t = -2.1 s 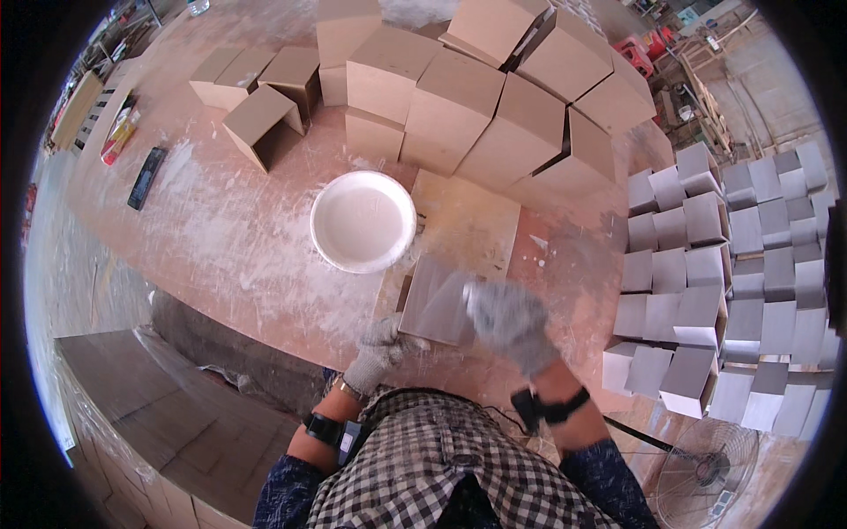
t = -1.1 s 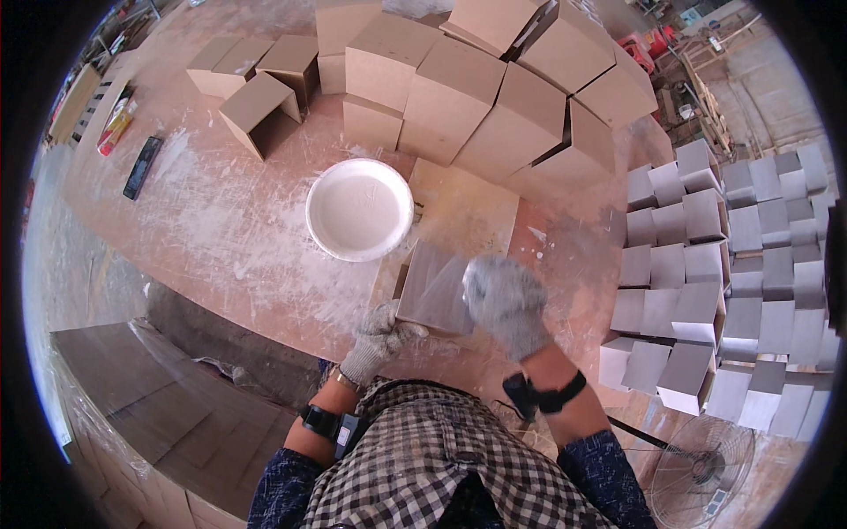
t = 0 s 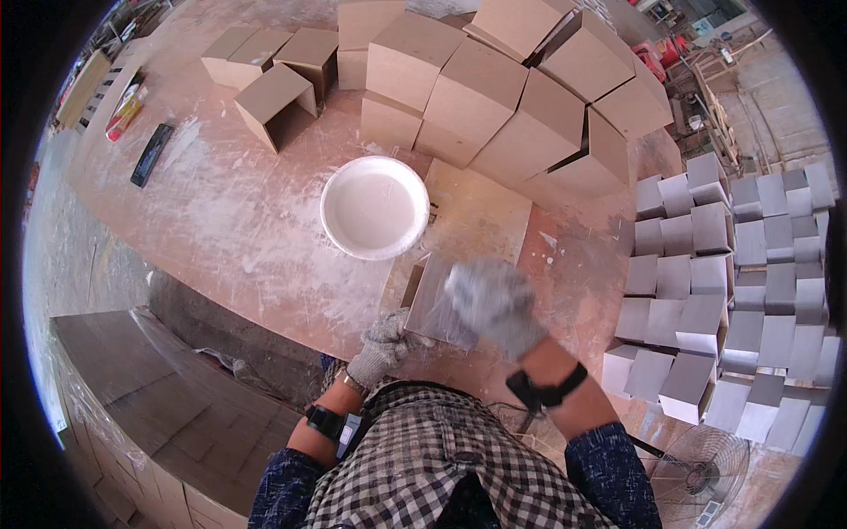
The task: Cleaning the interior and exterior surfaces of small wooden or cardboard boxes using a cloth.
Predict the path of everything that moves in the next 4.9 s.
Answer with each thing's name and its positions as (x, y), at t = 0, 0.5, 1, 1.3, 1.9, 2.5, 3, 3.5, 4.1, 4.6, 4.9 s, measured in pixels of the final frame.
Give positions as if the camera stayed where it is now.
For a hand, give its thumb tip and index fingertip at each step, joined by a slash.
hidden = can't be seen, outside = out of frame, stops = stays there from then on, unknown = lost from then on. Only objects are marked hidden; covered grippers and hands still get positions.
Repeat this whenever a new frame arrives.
small open-ended wooden box: (437, 303) (448, 306) (440, 312) (440, 315) (441, 311) (451, 303) (456, 297) (451, 295) (458, 294) (450, 284) (450, 295)
grey and pink wiping cloth: (462, 283) (456, 253) (438, 268) (431, 270) (428, 260) (463, 255) (480, 263) (470, 273) (464, 251) (423, 316) (429, 283)
left hand: (421, 338)/(419, 322) (426, 340)/(426, 325) (430, 339)/(427, 322) (433, 340)/(432, 325) (431, 337)/(429, 324) (432, 345)/(431, 323) (429, 332)/(431, 317) (429, 336)/(433, 319) (436, 334)/(437, 315) (427, 340)/(426, 323) (434, 337)/(435, 317)
right hand: (461, 290)/(465, 285) (458, 269)/(462, 255) (437, 286)/(438, 274) (443, 274)/(450, 267) (424, 266)/(435, 257) (457, 254)/(467, 252) (473, 260)/(483, 257) (465, 269)/(477, 263) (451, 257)/(461, 254) (425, 319)/(427, 316) (421, 288)/(433, 280)

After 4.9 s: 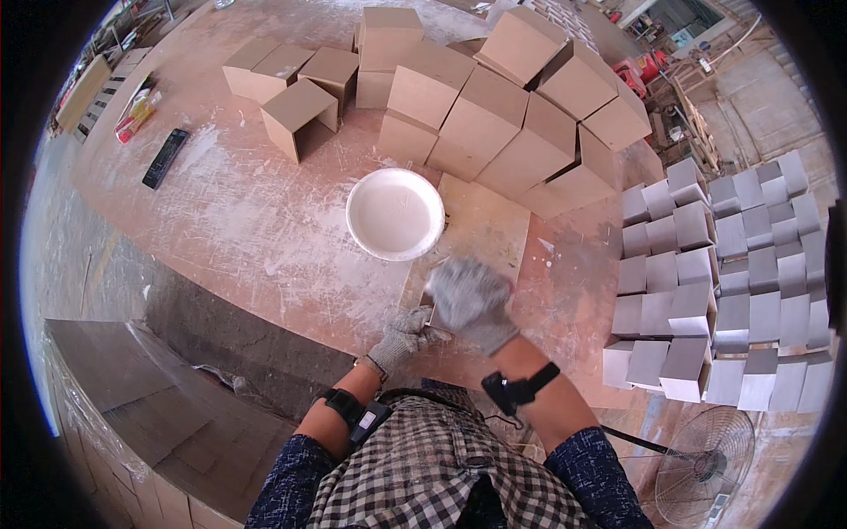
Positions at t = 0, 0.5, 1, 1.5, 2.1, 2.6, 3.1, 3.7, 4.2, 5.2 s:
small open-ended wooden box: (457, 299) (456, 295) (456, 296) (456, 304) (459, 296) (453, 294) (453, 285) (459, 287) (475, 298) (475, 296)
grey and pink wiping cloth: (442, 283) (475, 327) (471, 332) (453, 255) (519, 365) (511, 319) (445, 328) (517, 382) (523, 351) (515, 288)
left hand: (443, 339)/(443, 320) (432, 332)/(433, 316) (432, 324)/(437, 312) (438, 328)/(442, 316) (441, 337)/(442, 322) (429, 338)/(436, 320) (419, 334)/(429, 313) (441, 327)/(442, 311) (467, 293)/(468, 287) (447, 339)/(459, 321)
right hand: (435, 287)/(445, 280) (469, 330)/(473, 320) (467, 337)/(469, 332) (447, 259)/(455, 252) (514, 357)/(516, 354) (508, 309)/(513, 308) (431, 338)/(437, 326) (538, 364)/(528, 361) (528, 334)/(525, 335) (506, 289)/(516, 284)

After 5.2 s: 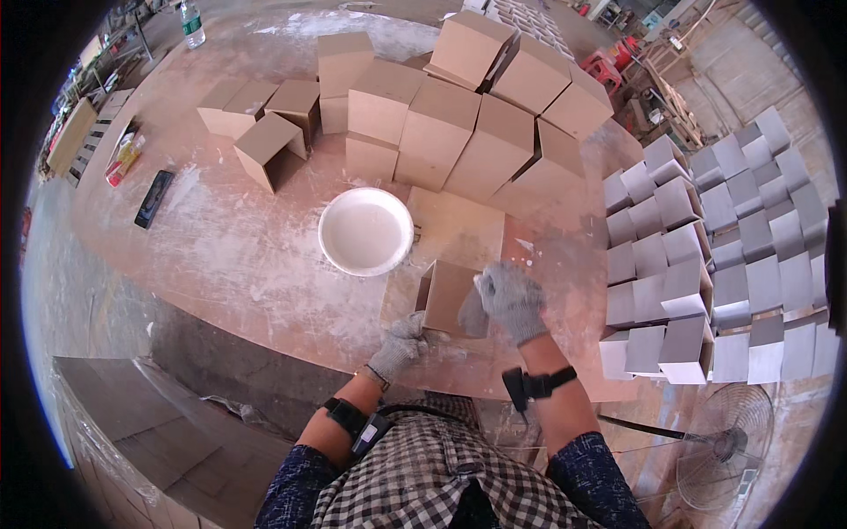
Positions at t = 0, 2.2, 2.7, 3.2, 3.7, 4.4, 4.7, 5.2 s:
small open-ended wooden box: (451, 299) (436, 291) (441, 294) (444, 297) (445, 295) (450, 297) stops
grey and pink wiping cloth: (487, 286) (432, 301) (451, 272) (446, 270) (470, 285) (488, 290) (488, 289) (476, 266)
right hand: (478, 287)/(488, 281) (427, 296)/(438, 291) (438, 272)/(448, 268) (438, 272)/(448, 267) (463, 285)/(477, 285) (480, 284)/(493, 287) (481, 282)/(494, 282) (464, 269)/(476, 263)

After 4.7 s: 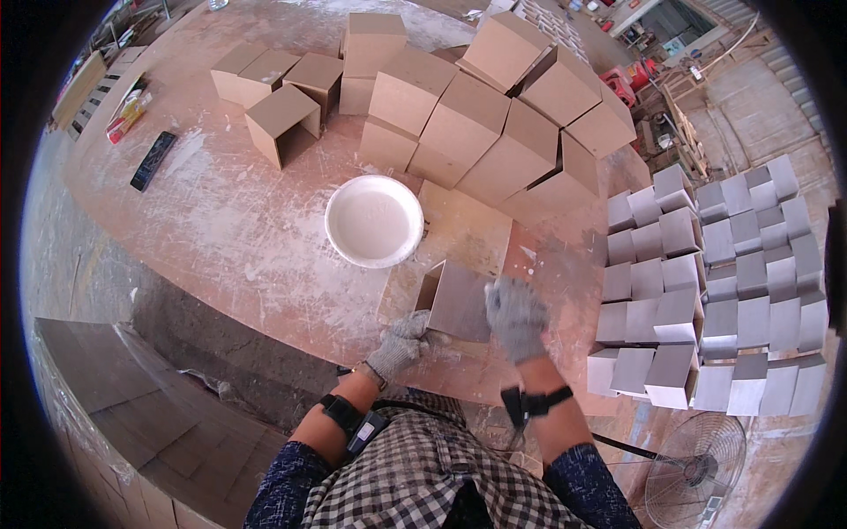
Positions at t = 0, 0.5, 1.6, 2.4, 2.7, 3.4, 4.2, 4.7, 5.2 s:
small open-ended wooden box: (455, 302) (457, 299) (451, 307) (458, 298) (459, 298) (445, 313) (445, 312) (445, 333) (441, 311)
grey and pink wiping cloth: (495, 299) (486, 274) (455, 263) (428, 361) (499, 379) (523, 321) (528, 350) (537, 375) (515, 378)
left hand: (426, 343)/(440, 318) (428, 342)/(441, 317) (430, 342)/(440, 320) (432, 339)/(436, 319) (439, 340)/(447, 322) (403, 369)/(435, 353) (410, 355)/(433, 341) (451, 313)/(451, 306) (416, 299)/(419, 292)
right hand: (490, 291)/(502, 292) (474, 275)/(487, 272) (443, 276)/(455, 274) (422, 367)/(430, 358) (494, 365)/(495, 367) (531, 300)/(528, 306) (575, 348)/(556, 328) (559, 375)/(543, 340) (539, 371)/(519, 347)

